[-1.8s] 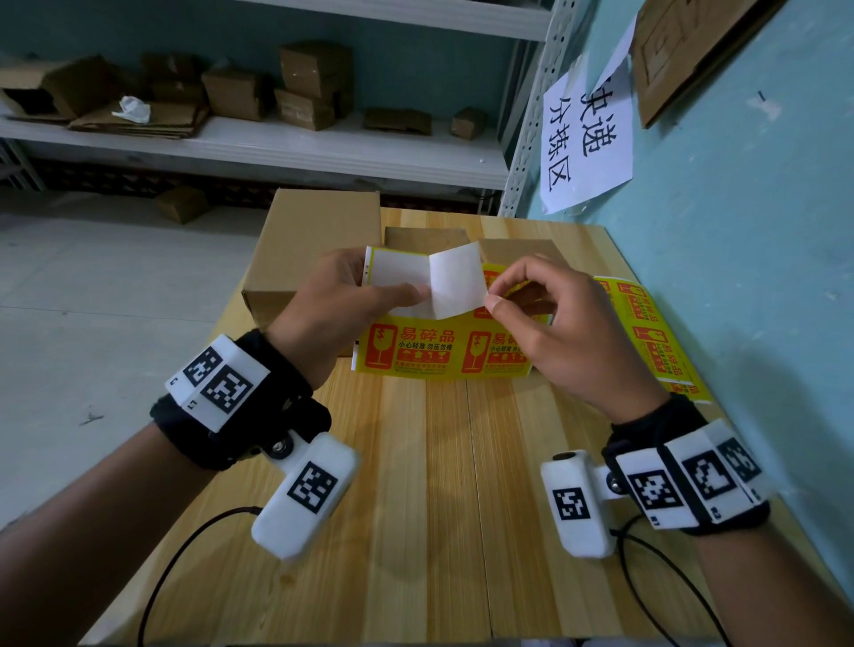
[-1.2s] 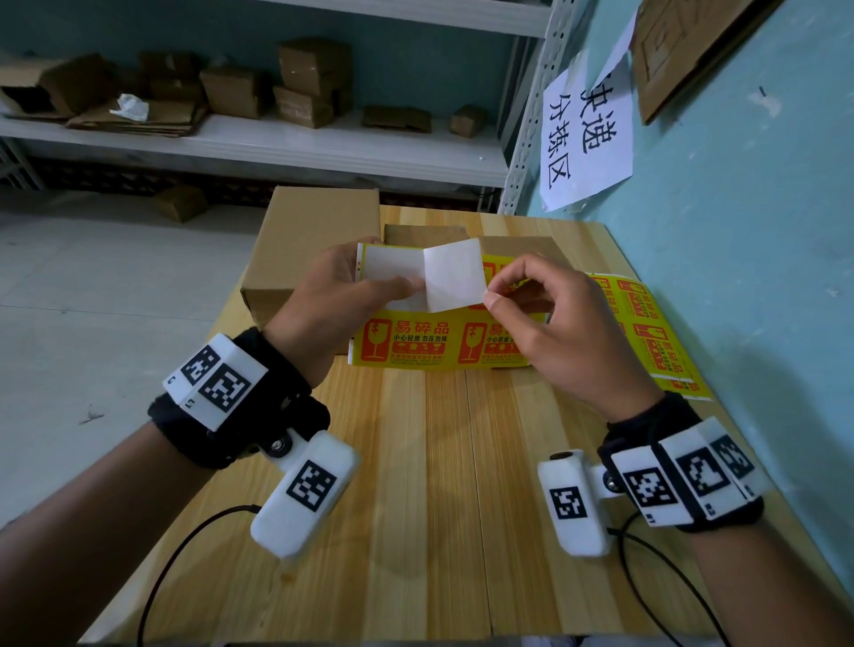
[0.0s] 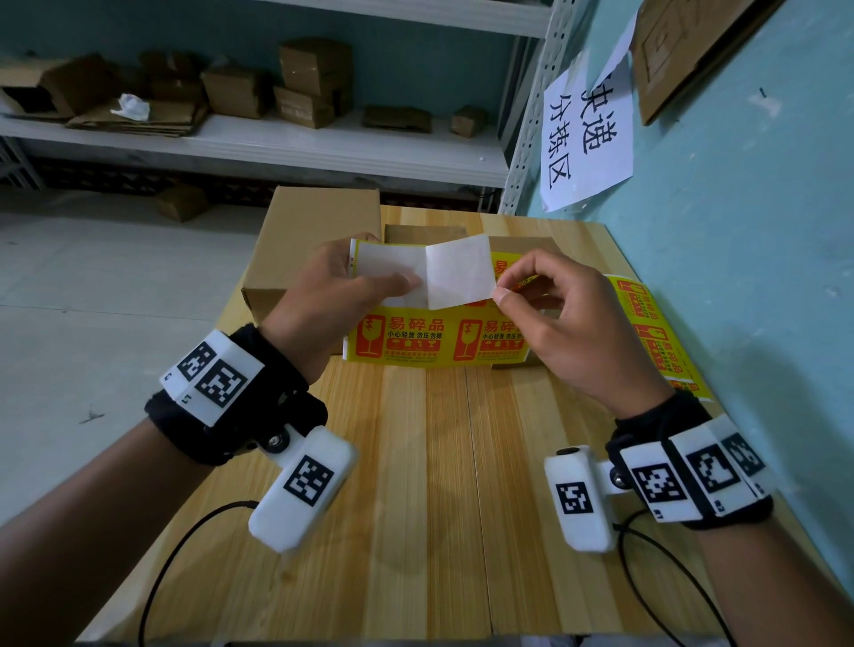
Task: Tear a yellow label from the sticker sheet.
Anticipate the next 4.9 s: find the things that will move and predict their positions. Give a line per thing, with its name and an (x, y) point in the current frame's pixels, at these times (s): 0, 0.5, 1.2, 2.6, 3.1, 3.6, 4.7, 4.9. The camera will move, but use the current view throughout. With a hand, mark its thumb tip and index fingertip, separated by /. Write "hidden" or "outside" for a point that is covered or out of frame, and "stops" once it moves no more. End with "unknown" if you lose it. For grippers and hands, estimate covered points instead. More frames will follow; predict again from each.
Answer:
left hand: (416, 275)/(413, 270) (413, 276)/(399, 274) (411, 274)/(397, 269) (412, 278)/(395, 264) (414, 276)/(391, 267) (417, 275)/(392, 259) (416, 273)/(385, 264) (416, 272)/(385, 262)
right hand: (499, 290)/(501, 295) (501, 288)/(502, 291) (506, 285)/(506, 288) (512, 281)/(514, 283) (513, 281)/(512, 283) (516, 280)/(515, 282) stops

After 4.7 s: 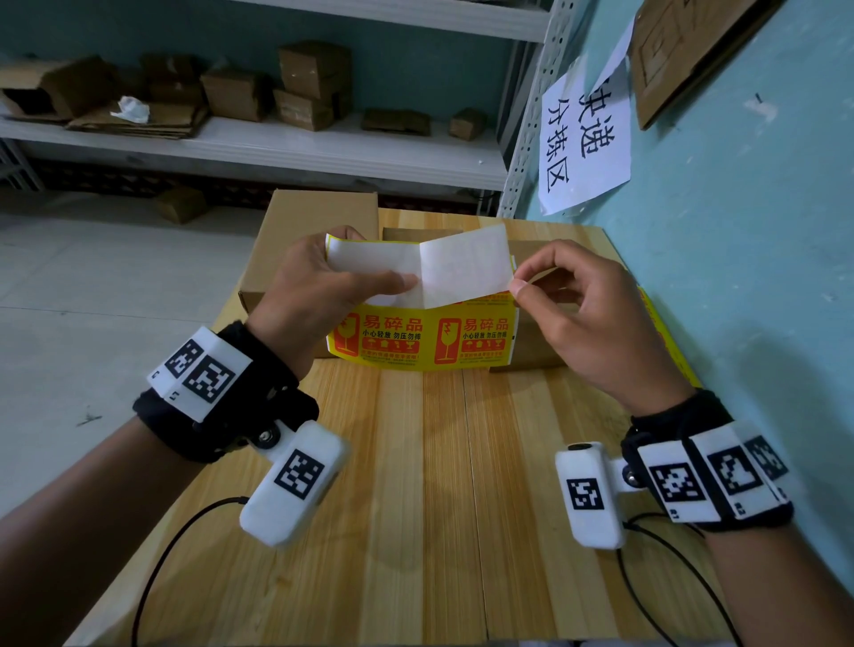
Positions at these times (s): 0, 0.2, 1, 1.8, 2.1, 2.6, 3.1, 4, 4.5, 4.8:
yellow sticker sheet: (420, 316) (420, 315) (419, 316) (416, 312) (416, 311) (415, 309) (414, 306) stops
left hand: (413, 277)/(382, 268) (413, 276)/(382, 266) (417, 275)/(382, 260) (411, 267)/(374, 252) (411, 266)/(378, 248) (409, 270)/(366, 262) (406, 266)/(364, 256) stops
right hand: (517, 283)/(517, 283) (517, 282)/(517, 284) (509, 287)/(508, 289) (521, 279)/(519, 281) (522, 278)/(522, 280) (525, 276)/(526, 278) (529, 274)/(529, 275) (534, 272)/(532, 274) stops

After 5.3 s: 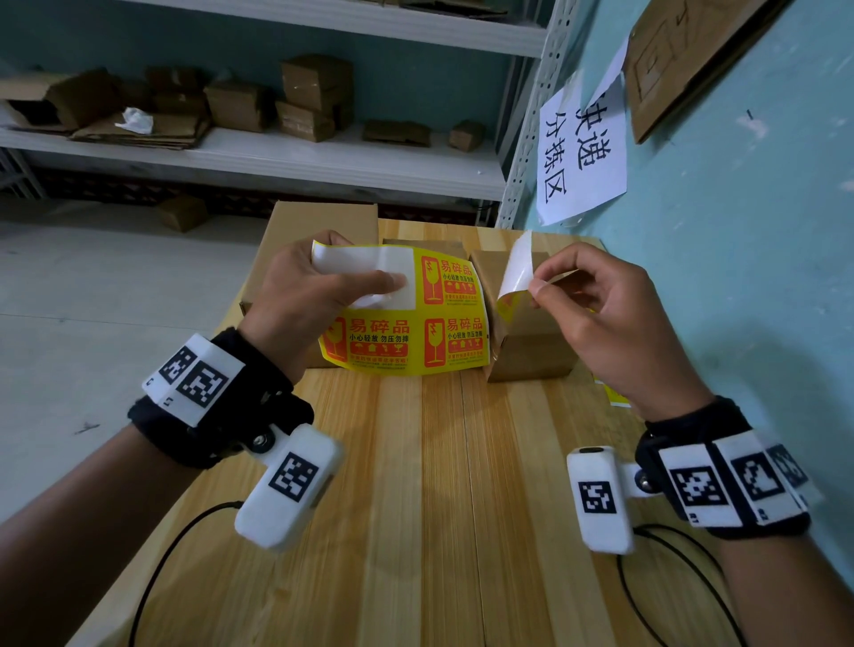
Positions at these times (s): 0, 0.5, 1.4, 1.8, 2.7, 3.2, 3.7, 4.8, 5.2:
yellow sticker sheet: (407, 311) (408, 311) (414, 312) (422, 317) (470, 351) (485, 423) (523, 452) (533, 464) (544, 462)
yellow fragile label: (516, 272) (516, 267) (525, 260) (529, 258) (551, 243) (556, 236) (544, 244) (540, 250) (549, 241)
left hand: (404, 274)/(370, 264) (402, 273)/(368, 263) (414, 272)/(383, 260) (427, 280)/(385, 270) (473, 312)/(448, 291) (455, 365)/(449, 329) (503, 401)/(497, 361) (489, 441)/(497, 428) (504, 443)/(512, 433)
right hand: (531, 283)/(532, 285) (536, 282)/(534, 283) (545, 274)/(544, 275) (548, 272)/(547, 273) (572, 253)/(568, 256) (576, 247)/(580, 250) (564, 256)/(563, 258) (562, 256)/(562, 260) (574, 245)/(572, 248)

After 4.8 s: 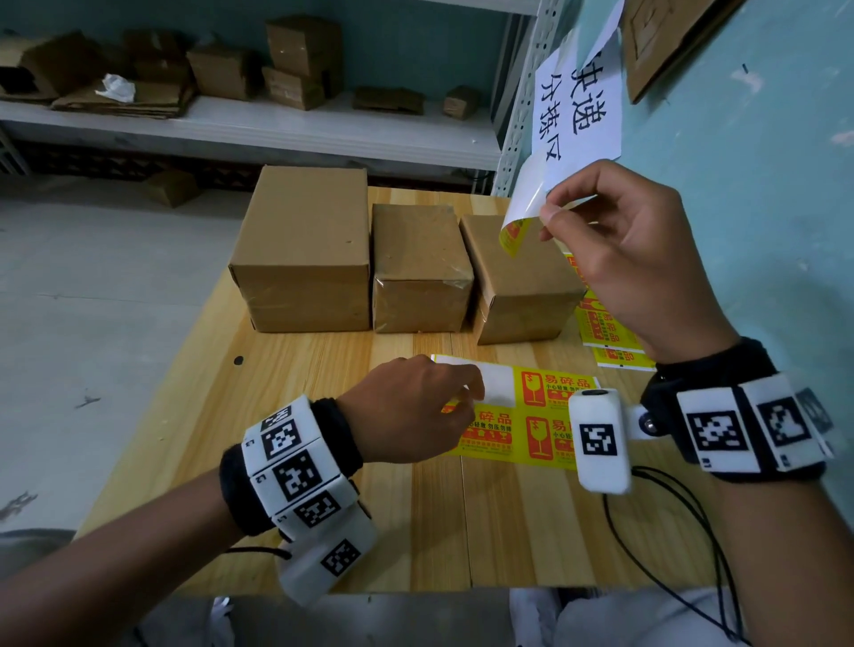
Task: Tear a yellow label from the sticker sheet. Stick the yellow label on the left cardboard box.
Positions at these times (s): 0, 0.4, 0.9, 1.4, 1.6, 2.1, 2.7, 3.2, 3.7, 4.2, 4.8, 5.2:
yellow sticker sheet: (516, 412) (531, 414) (582, 423) (654, 439) (662, 441) (572, 426) stops
yellow fragile label: (524, 203) (533, 193) (553, 187) (562, 180) (562, 179) (556, 184) (545, 187) (496, 202) (468, 215) (466, 214) (452, 219) (450, 220)
large cardboard box: (303, 248) (303, 248) (303, 248) (303, 248) (303, 248) (303, 248) (303, 248) (303, 248) (303, 248) (295, 251) (270, 271) (271, 271)
left hand: (477, 396)/(485, 385) (491, 397)/(499, 390) (540, 402)/(542, 399) (573, 415)/(570, 420) (576, 419)/(581, 420) (560, 402)/(570, 408) (495, 350)/(520, 355) (324, 201)/(347, 182) (284, 234)/(228, 190) (273, 236)/(242, 200) (220, 254)/(242, 228) (299, 271)/(258, 210)
right hand: (546, 209)/(546, 213) (557, 196)/(556, 199) (577, 179)/(579, 185) (590, 171)/(587, 177) (589, 172)/(586, 178) (583, 175)/(582, 183) (569, 183)/(569, 188) (515, 210)/(515, 214) (488, 223)/(488, 224) (487, 225)/(487, 226) (474, 229)/(473, 230) (472, 230)/(472, 231)

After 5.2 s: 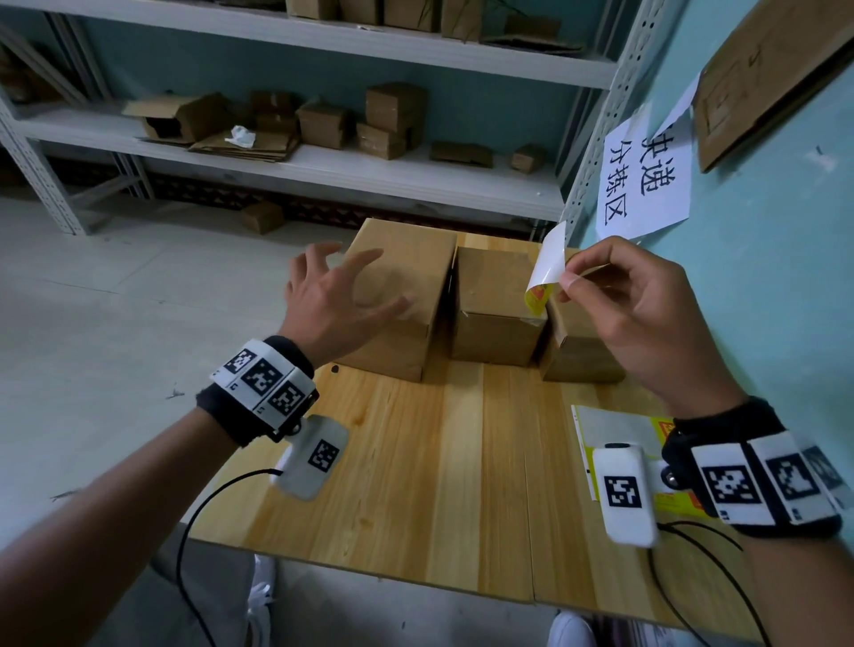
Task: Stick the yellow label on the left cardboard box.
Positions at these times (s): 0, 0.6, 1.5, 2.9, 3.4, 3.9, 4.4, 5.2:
yellow fragile label: (546, 268) (544, 267) (698, 196) (599, 227) (564, 289) (557, 318) (529, 254) (538, 221)
large cardboard box: (394, 296) (397, 294) (457, 260) (520, 409) stops
left hand: (408, 298)/(378, 248) (433, 325)/(387, 270) (360, 158)/(380, 204) (439, 231)/(452, 227) (561, 293)/(542, 261) (555, 274)/(535, 265) (493, 214)/(482, 211) (484, 214)/(471, 213)
right hand: (564, 277)/(564, 278) (561, 279)/(562, 280) (724, 201)/(727, 205) (619, 236)/(618, 239) (551, 269)/(549, 270) (556, 268)/(551, 271) (583, 260)/(595, 250) (586, 263)/(579, 269)

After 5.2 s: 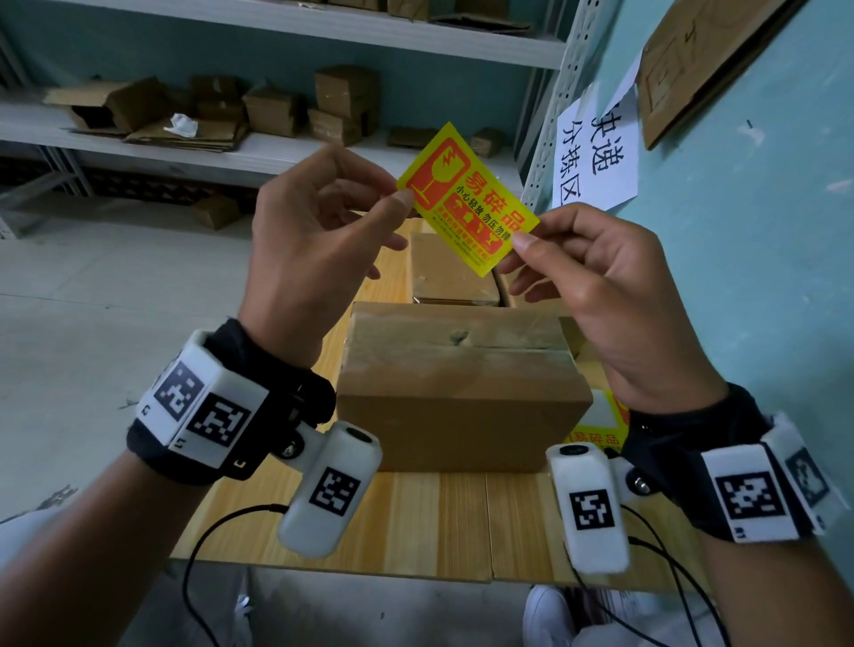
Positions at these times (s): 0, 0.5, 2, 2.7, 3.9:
yellow fragile label: (468, 199) (513, 212) (476, 286) (474, 295) (462, 321)
left hand: (410, 193)/(397, 193) (426, 232)/(415, 235) (415, 276)/(405, 261) (418, 243)/(413, 264) (420, 315)/(395, 294)
right hand: (520, 240)/(515, 247) (551, 232)/(560, 232) (531, 284)/(538, 286) (522, 294)/(528, 292) (506, 311)/(522, 295)

